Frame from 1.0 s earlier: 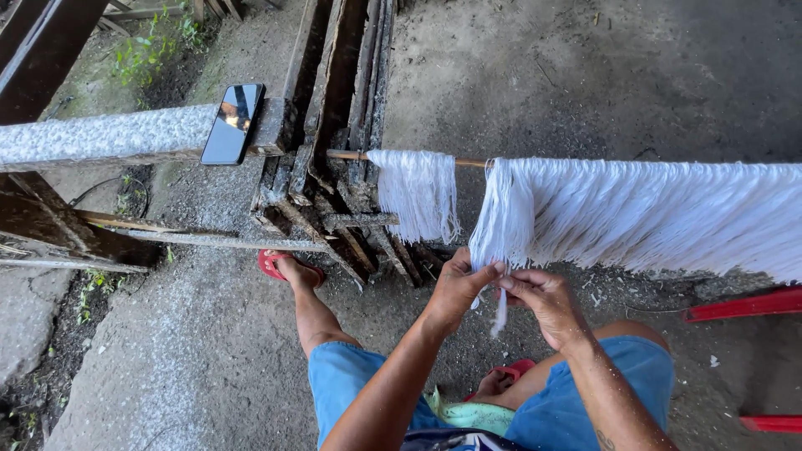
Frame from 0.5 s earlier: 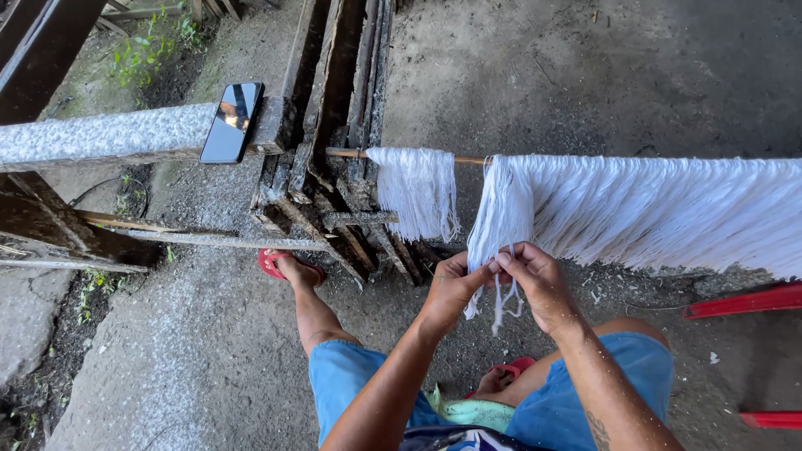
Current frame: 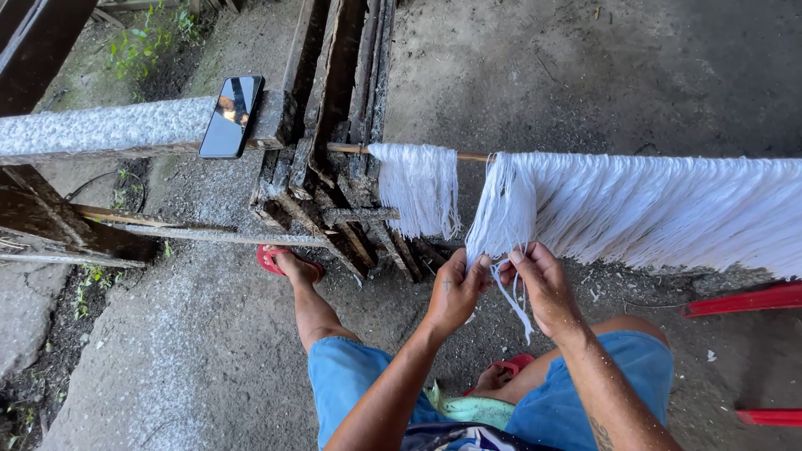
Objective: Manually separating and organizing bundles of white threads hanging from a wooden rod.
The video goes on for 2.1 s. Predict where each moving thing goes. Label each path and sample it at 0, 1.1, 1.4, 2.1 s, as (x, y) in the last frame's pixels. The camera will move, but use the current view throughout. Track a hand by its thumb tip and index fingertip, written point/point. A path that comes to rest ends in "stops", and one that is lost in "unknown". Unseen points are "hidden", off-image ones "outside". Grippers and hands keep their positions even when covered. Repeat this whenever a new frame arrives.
left hand: (488, 257)/(487, 274) (488, 261)/(490, 267) (472, 275)/(484, 283) (474, 262)/(471, 272)
right hand: (514, 253)/(510, 258) (515, 272)/(509, 262) (534, 265)/(516, 267) (494, 257)/(496, 263)

